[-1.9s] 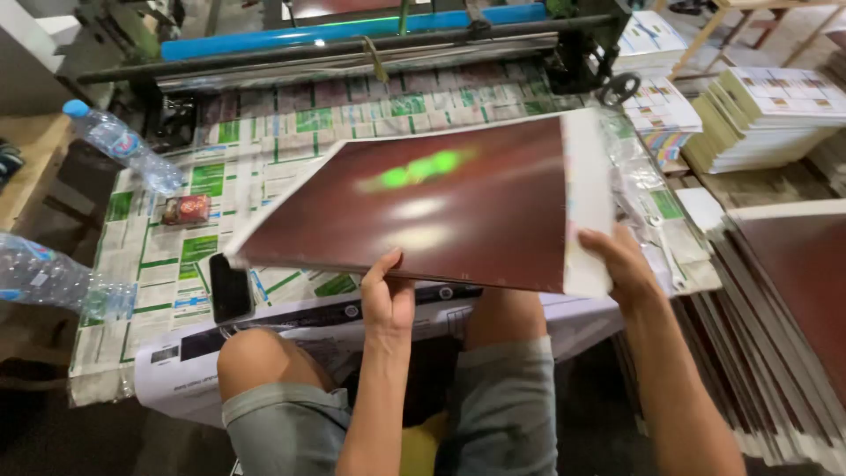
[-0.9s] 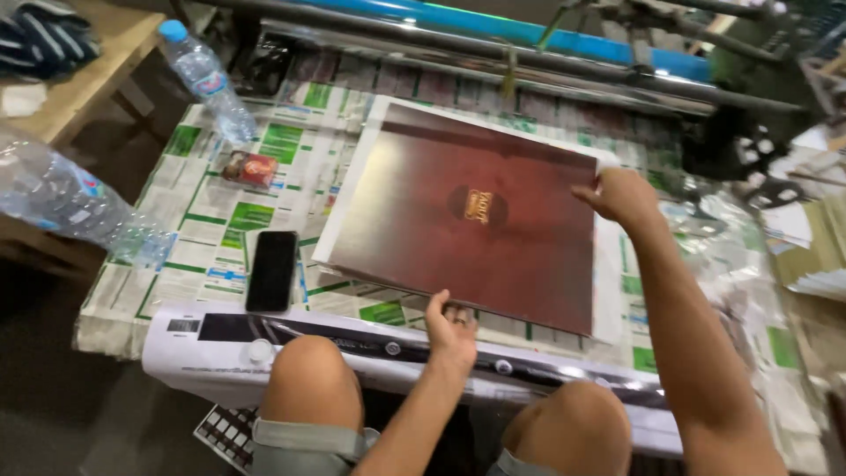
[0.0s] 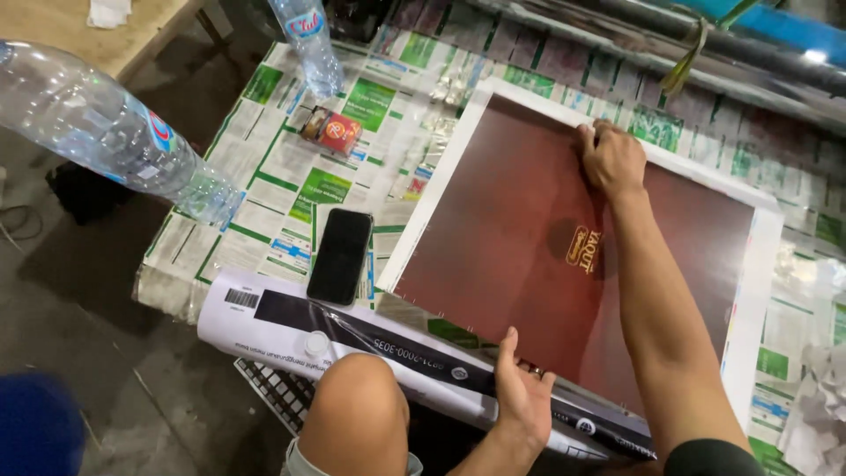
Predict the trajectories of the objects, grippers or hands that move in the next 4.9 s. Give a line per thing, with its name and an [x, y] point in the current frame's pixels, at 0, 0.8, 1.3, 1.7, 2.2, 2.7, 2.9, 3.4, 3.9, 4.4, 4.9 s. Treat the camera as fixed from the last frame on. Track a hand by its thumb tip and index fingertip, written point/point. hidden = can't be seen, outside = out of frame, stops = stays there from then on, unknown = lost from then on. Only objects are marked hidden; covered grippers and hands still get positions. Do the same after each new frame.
stack of maroon printed sheets: [579, 249] [571, 258] [575, 267] [577, 268] [581, 269] [587, 229] [581, 228] [582, 234] [612, 303] [627, 453] [627, 453]
maroon sheet with gold logo: hidden hidden hidden hidden hidden hidden hidden hidden [608, 297] [667, 261] [653, 171]
left hand: [508, 333]/[525, 324] [509, 327]/[536, 310] [520, 349]/[543, 328] [516, 368]/[541, 337] [511, 382]/[546, 345] [515, 326]/[534, 295] [510, 308]/[521, 290] [514, 319]/[531, 299] [518, 321]/[535, 361] [522, 380]/[540, 321] [518, 334]/[534, 311]
right hand: [584, 125]/[595, 124] [555, 127]/[590, 108] [550, 136]/[589, 113] [545, 138]/[589, 110] [543, 141]/[587, 110] [554, 110]/[597, 83] [548, 114]/[593, 87] [545, 117]/[584, 80] [574, 406]/[556, 294] [586, 343]/[597, 294] [575, 270]/[602, 224]

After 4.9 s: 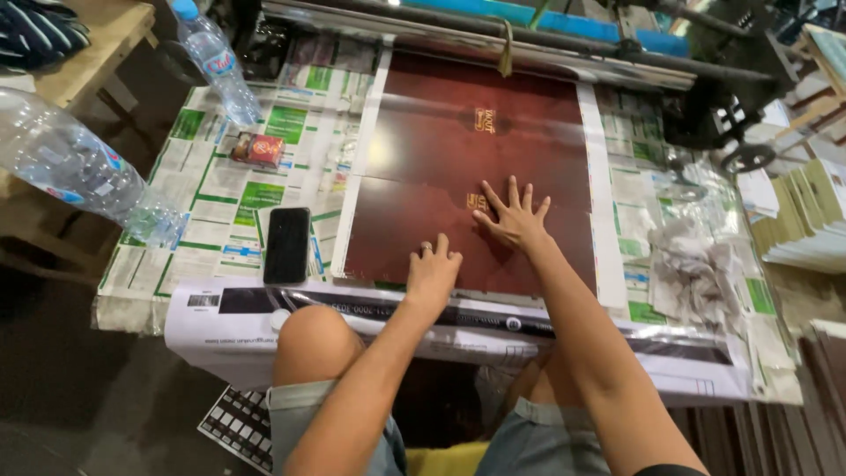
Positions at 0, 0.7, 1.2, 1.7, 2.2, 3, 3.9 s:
maroon sheet with gold logo: [485, 120] [478, 67] [478, 67] hidden hidden hidden hidden
maroon sheet with gold logo: [477, 205] [477, 205] [475, 182] [486, 144] [481, 113] [478, 70] [478, 70]
maroon sheet with gold logo: hidden hidden hidden hidden [477, 194] [477, 194] [479, 176]
left hand: [443, 275]/[451, 255] [446, 266]/[446, 253] [448, 251]/[454, 234] [454, 293]/[456, 268] [456, 277]/[460, 266] [452, 270]/[457, 250] [475, 242]/[484, 225]
right hand: [473, 217]/[485, 182] [461, 239]/[468, 187] [495, 253]/[479, 237] [475, 249]/[484, 208] [472, 205]/[483, 173] [464, 180]/[481, 148] [526, 217]/[505, 201]

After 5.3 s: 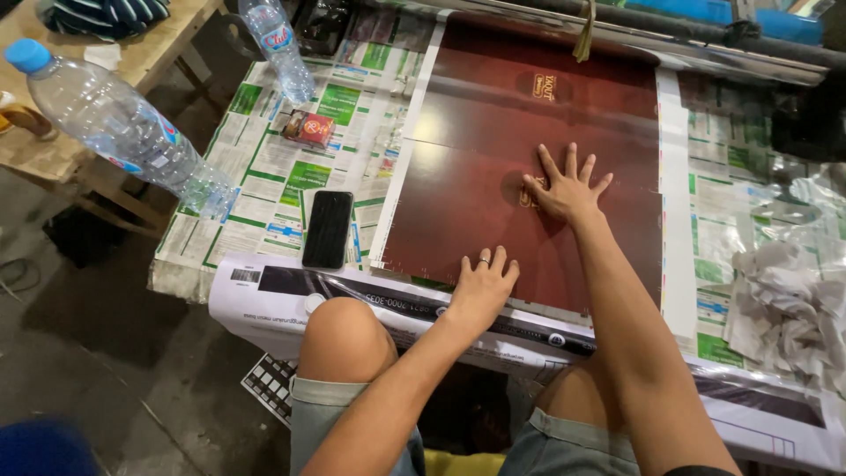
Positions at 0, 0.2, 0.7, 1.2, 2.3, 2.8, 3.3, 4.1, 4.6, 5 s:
maroon sheet with gold logo: [543, 89] [545, 81] [557, 62] [557, 62] hidden hidden hidden hidden hidden hidden
maroon sheet with gold logo: [529, 194] [529, 194] [529, 194] [533, 179] [551, 107] [553, 91] [560, 65] [560, 65] hidden hidden
maroon sheet with gold logo: hidden hidden hidden hidden [534, 196] [534, 196] [534, 196] [538, 193] [549, 134] [549, 116]
left hand: [498, 288]/[511, 260] [494, 289]/[509, 260] [495, 287]/[507, 272] [518, 263]/[531, 239] [504, 296]/[513, 274] [499, 293]/[513, 273] [501, 285]/[513, 257] [525, 274]/[540, 250] [517, 307]/[526, 281] [524, 302]/[527, 283]
right hand: [523, 180]/[542, 147] [527, 175]/[548, 142] [514, 249]/[539, 183] [571, 250]/[552, 232] [533, 213]/[552, 180] [534, 199]/[554, 166] [531, 187]/[555, 153] [556, 256]/[542, 239] [542, 262]/[546, 214] [537, 233]/[551, 197]

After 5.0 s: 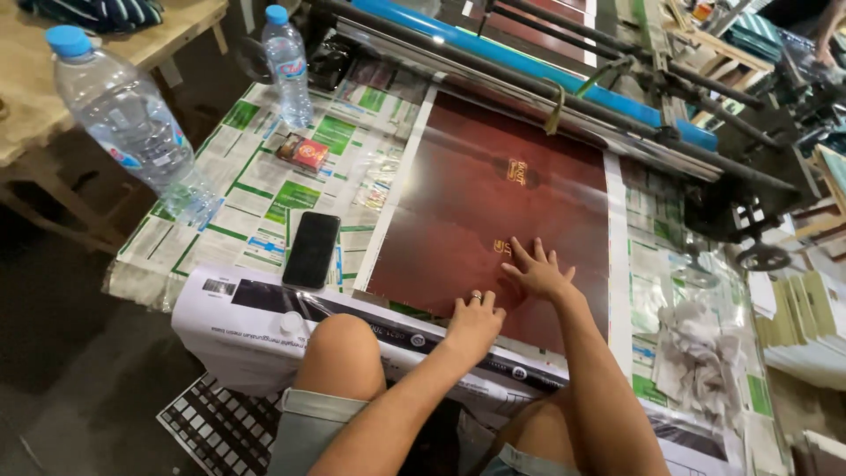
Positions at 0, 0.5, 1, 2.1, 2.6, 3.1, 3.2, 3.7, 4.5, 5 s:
maroon sheet with gold logo: [516, 172] [513, 159] [522, 138] [522, 138] hidden hidden hidden hidden hidden hidden
maroon sheet with gold logo: [502, 249] [502, 249] [502, 249] [525, 216] [515, 188] [511, 162] [511, 161] [511, 154] [526, 142] hidden
maroon sheet with gold logo: hidden hidden hidden hidden hidden [501, 245] [501, 245] [501, 245] [512, 249] [507, 215]
left hand: [489, 329]/[492, 312] [492, 329]/[491, 313] [479, 326]/[491, 302] [510, 352]/[515, 313] [494, 353]/[504, 312] [490, 347]/[499, 309] [489, 345]/[498, 308] [482, 335]/[497, 307] [499, 318]/[516, 294] [503, 353]/[523, 345]
right hand: [501, 269]/[514, 239] [498, 250]/[510, 222] [497, 240]/[515, 214] [526, 287]/[517, 266] [497, 283]/[508, 253] [499, 256]/[510, 228] [499, 253]/[510, 225] [499, 237]/[510, 212] [528, 315]/[517, 290] [515, 316]/[509, 278]

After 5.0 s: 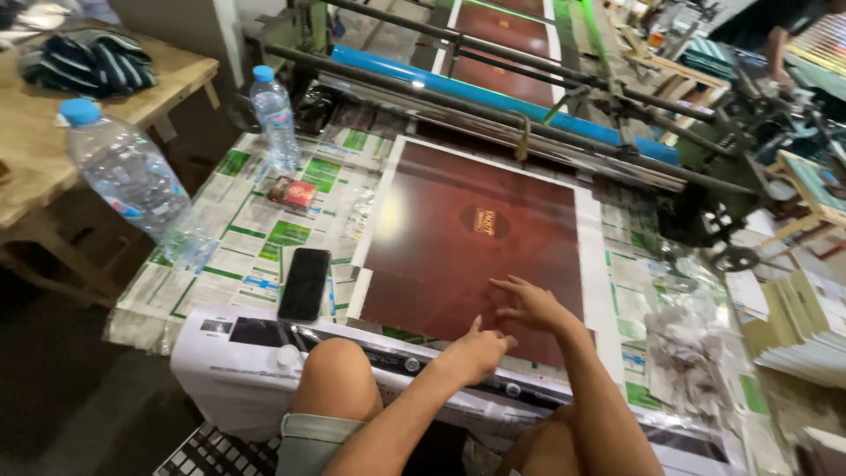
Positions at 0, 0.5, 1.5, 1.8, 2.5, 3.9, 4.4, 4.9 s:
maroon sheet with gold logo: [484, 222] [489, 196] [501, 152] [501, 152] [501, 152] hidden hidden hidden
maroon sheet with gold logo: hidden [487, 259] [487, 259] [487, 259] [491, 227] [492, 162] [508, 154] [508, 154]
maroon sheet with gold logo: hidden hidden hidden hidden hidden [484, 259] [489, 256] [489, 225]
left hand: [491, 352]/[510, 344] [474, 342]/[481, 326] [471, 333]/[479, 312] [469, 329]/[474, 316] [476, 347]/[482, 331] [471, 336]/[476, 316] [481, 335]/[480, 312] [466, 351]/[475, 330]
right hand: [501, 318]/[493, 283] [487, 292]/[492, 260] [487, 248]/[500, 224] [490, 313]/[496, 262] [508, 313]/[499, 281] [489, 248]/[500, 223] [513, 351]/[496, 294] [502, 316]/[493, 292]

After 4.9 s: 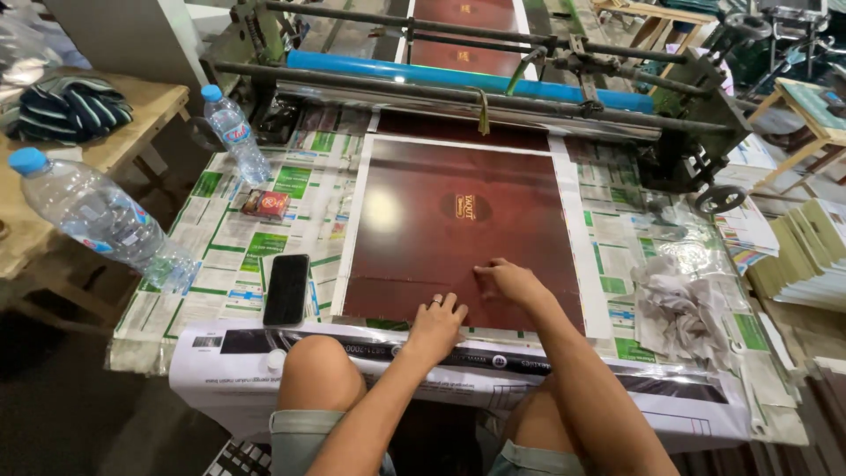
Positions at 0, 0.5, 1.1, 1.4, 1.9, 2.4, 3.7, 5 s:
maroon sheet with gold logo: [464, 208] [464, 191] [462, 164] [460, 157] [467, 140] [467, 140] hidden hidden
maroon sheet with gold logo: hidden hidden [465, 240] [465, 240] [465, 240] [473, 224] [457, 177] [464, 142]
left hand: [454, 335]/[460, 313] [457, 336]/[464, 313] [470, 323]/[469, 308] [465, 323]/[466, 303] [456, 317]/[461, 301] [469, 302]/[481, 283] [458, 323]/[463, 305] [451, 316]/[466, 295]
right hand: [487, 296]/[476, 273] [470, 294]/[471, 259] [470, 248]/[475, 225] [467, 239]/[472, 215] [471, 285]/[473, 247] [499, 277]/[494, 263] [462, 267]/[468, 240] [493, 339]/[472, 271]

